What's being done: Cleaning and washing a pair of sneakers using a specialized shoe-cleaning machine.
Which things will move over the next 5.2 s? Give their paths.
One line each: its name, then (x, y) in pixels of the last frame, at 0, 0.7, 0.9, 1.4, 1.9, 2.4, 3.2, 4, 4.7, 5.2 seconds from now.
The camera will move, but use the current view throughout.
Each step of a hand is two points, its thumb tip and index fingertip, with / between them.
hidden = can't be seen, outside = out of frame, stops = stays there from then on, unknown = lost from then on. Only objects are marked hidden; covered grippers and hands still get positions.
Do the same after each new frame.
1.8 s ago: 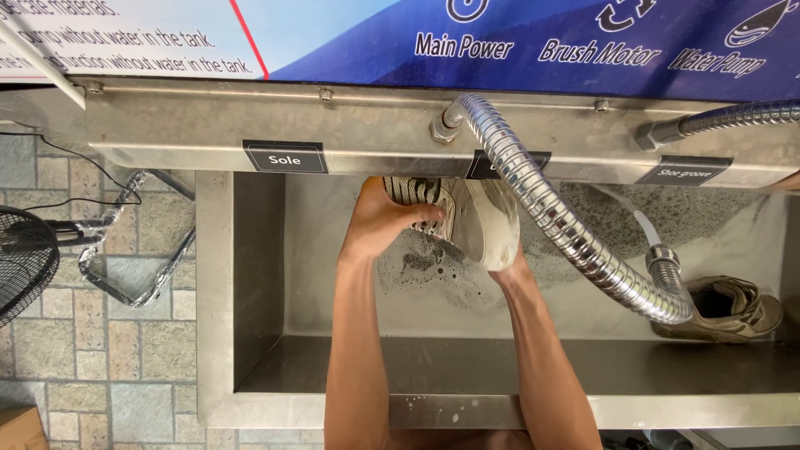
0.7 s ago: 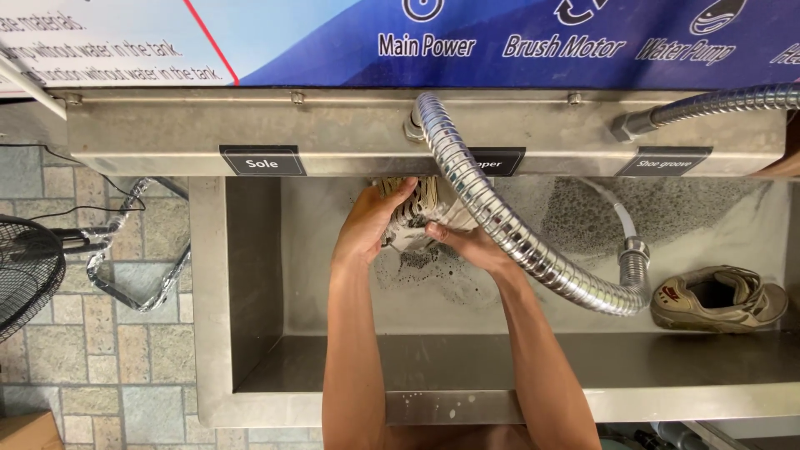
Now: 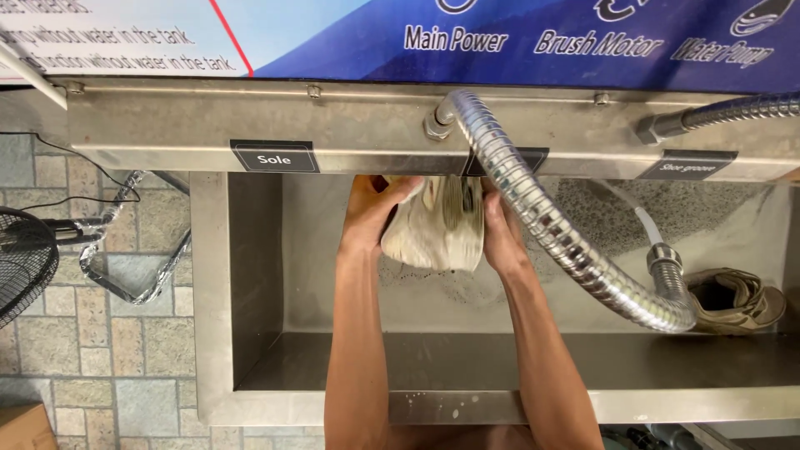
beige sneaker: (434, 222) (437, 200) (442, 199) (429, 220) (442, 243) (471, 229) (471, 219) (458, 205) (442, 205) (424, 228)
left hand: (418, 180)/(399, 154) (424, 186)/(419, 169) (424, 184)/(421, 169) (433, 185)/(421, 164) (427, 177)/(425, 179) (450, 207)/(443, 175) (442, 207)/(431, 162) (426, 186)/(417, 164) (415, 172)/(420, 173) (410, 169)/(413, 166)
right hand: (492, 201)/(491, 173) (425, 227)/(461, 175) (426, 233)/(450, 186) (431, 237)/(442, 201) (452, 217)/(477, 173) (497, 203)/(482, 191) (466, 220)/(467, 200) (426, 236)/(439, 205) (424, 245)/(450, 201) (439, 207)/(450, 181)

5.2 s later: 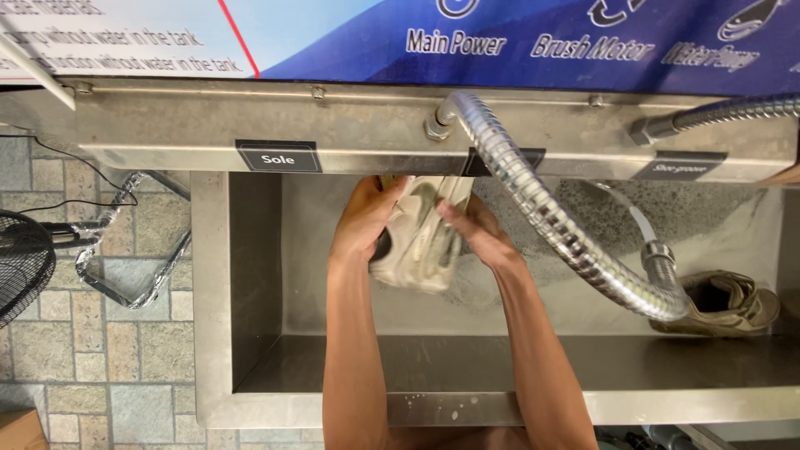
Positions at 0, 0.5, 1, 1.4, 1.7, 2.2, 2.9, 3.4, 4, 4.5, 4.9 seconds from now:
beige sneaker: (422, 233) (448, 212) (457, 202) (453, 201) (441, 213) (483, 232) (468, 227) (460, 211) (452, 206) (437, 212) (436, 226)
left hand: (408, 174)/(411, 171) (424, 186)/(415, 182) (449, 207)/(444, 185) (435, 194)/(432, 166) (411, 183)/(404, 160) (431, 194)/(419, 156) (425, 186)/(420, 166) (417, 180)/(413, 158) (415, 172)/(419, 184) (400, 170)/(385, 188) (401, 160)/(400, 168)
right hand: (436, 212)/(448, 185) (501, 187)/(504, 177) (506, 186)/(477, 180) (448, 222)/(454, 189) (446, 226)/(468, 173) (471, 208)/(478, 186) (474, 260)/(481, 228) (450, 235)/(459, 192) (435, 250)/(454, 199) (422, 254)/(437, 201) (446, 216)/(472, 187)

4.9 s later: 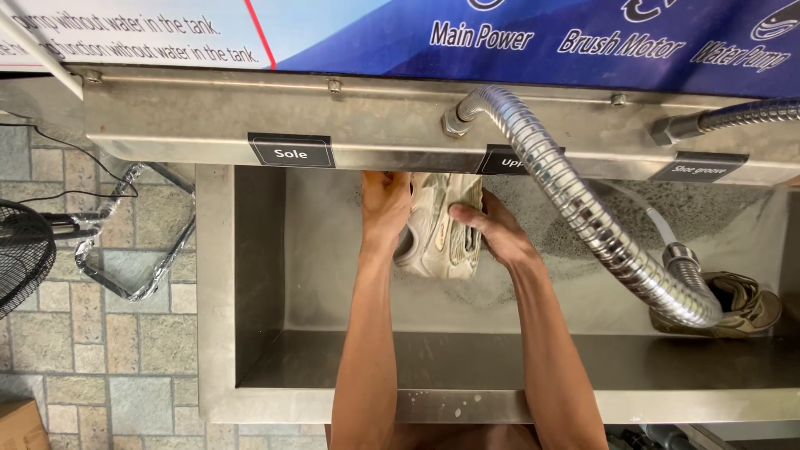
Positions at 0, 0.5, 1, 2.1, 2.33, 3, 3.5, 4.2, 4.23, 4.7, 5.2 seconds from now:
beige sneaker: (440, 225) (449, 222) (460, 232) (433, 251) (447, 237) (400, 192) (328, 227) stops
beige sneaker: (730, 306) (730, 306) (730, 306) (730, 306) (760, 296) (678, 300) (565, 393) (491, 297) (488, 290) (484, 245) (476, 244)
left hand: (405, 158)/(404, 167) (439, 162)/(432, 182) (430, 192)/(446, 187) (420, 286)/(420, 264) (400, 302)/(390, 291) (351, 245)/(354, 242) (403, 259)/(414, 239) (388, 202)/(424, 188) (388, 197)/(423, 186) (413, 149)/(452, 150) (400, 146)/(436, 139)
right hand: (450, 216)/(476, 187) (458, 248)/(466, 225) (471, 344)/(501, 299) (655, 307)/(691, 286) (688, 290)/(718, 259) (721, 315)/(708, 280) outside/(559, 446) (544, 403)/(547, 332) (539, 401)/(542, 329) (521, 356)/(526, 293) (511, 354)/(519, 308)

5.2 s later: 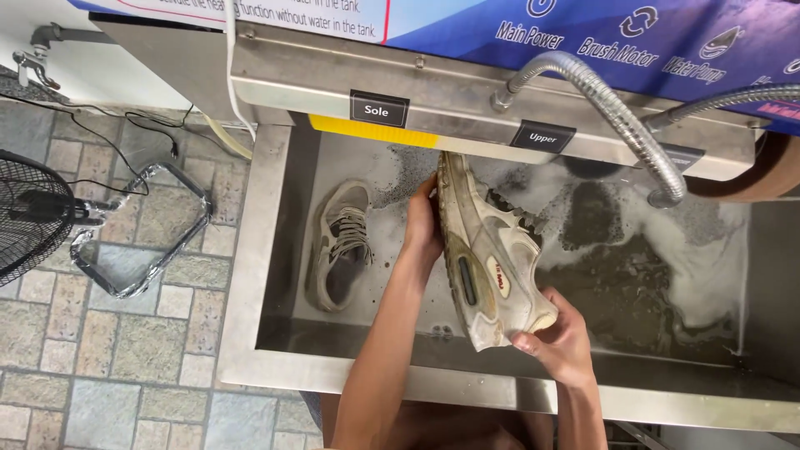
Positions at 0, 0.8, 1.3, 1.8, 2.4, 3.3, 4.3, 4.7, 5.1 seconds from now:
beige sneaker: (490, 254) (471, 254) (456, 246) (469, 233) (465, 215) (462, 192) (448, 188) (452, 205) (453, 214)
left hand: (431, 176)/(459, 174) (414, 169)/(443, 169) (409, 165)/(437, 166) (410, 161)/(444, 168) (405, 165)/(435, 165) (400, 164)/(426, 161) (412, 159)/(429, 159) (457, 223)/(428, 174) (461, 215)/(430, 169)
right hand: (518, 337)/(522, 307) (493, 337)/(496, 294) (467, 335)/(471, 291) (480, 305)/(485, 255) (479, 274)/(486, 225) (463, 230)/(478, 188) (471, 175)/(468, 168) (476, 173)/(476, 166) (470, 180)/(469, 168)

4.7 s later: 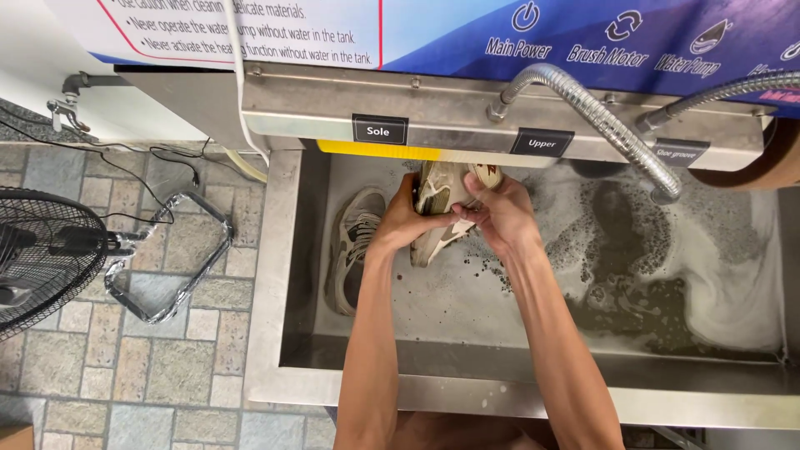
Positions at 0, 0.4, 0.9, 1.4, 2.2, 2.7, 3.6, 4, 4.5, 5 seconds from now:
beige sneaker: (448, 206) (449, 216) (446, 229) (446, 228) (440, 226) (451, 227) (451, 238) (448, 234) (448, 231) (451, 219)
flexible metal hose: (594, 110) (594, 110) (594, 110) (597, 134) (544, 140) (534, 138) stops
left hand: (455, 223)/(425, 176) (459, 216)/(427, 172) (454, 203)/(426, 176) (453, 208)/(436, 181) (454, 212)/(435, 184) (459, 209)/(447, 190) (436, 185)/(435, 175) (424, 182)/(436, 167) (408, 176)/(431, 162) (410, 174)/(437, 162)
right hand: (470, 174)/(471, 167) (465, 180)/(464, 168) (500, 217)/(512, 194) (542, 265)/(559, 234) (431, 206)/(446, 195) (494, 254)/(511, 223) (471, 250)/(485, 221) (459, 261)/(477, 208) (463, 242)/(475, 219) (465, 216)/(479, 187)

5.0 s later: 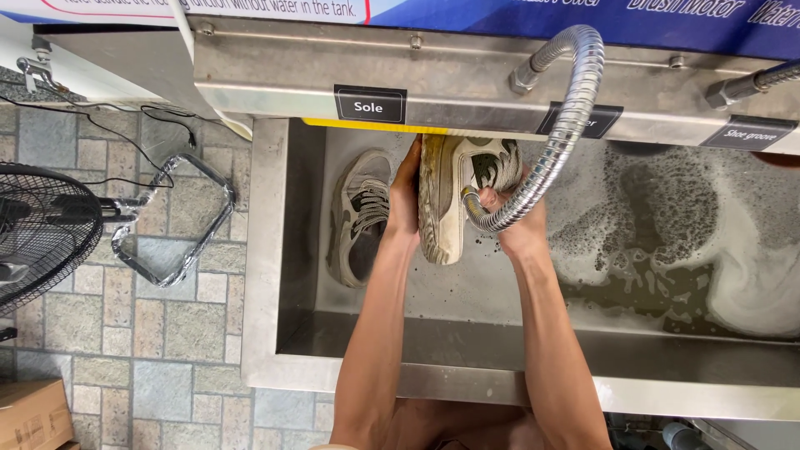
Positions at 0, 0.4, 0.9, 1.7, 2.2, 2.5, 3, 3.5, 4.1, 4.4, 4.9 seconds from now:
beige sneaker: (460, 194) (461, 179) (456, 173) (446, 196) (444, 210) (455, 217) (463, 213) (465, 197) (462, 192) (462, 194) (466, 211)
left hand: (414, 143)/(445, 128) (417, 148)/(439, 135) (420, 155)/(426, 146) (408, 142)/(417, 132) (408, 139)/(414, 132) (408, 144)/(411, 129) (407, 138)/(411, 130) (409, 139)/(406, 117) (410, 140)/(413, 120) (412, 149)/(409, 120) (411, 151)/(417, 135)
right hand: (476, 192)/(493, 157) (479, 173)/(486, 163) (476, 162)/(478, 177) (476, 174)/(465, 179) (481, 185)/(465, 179) (490, 178)/(479, 180) (526, 163)/(487, 161) (529, 208)/(478, 173) (499, 217)/(481, 180) (497, 229)/(487, 204) (502, 257)/(504, 259)

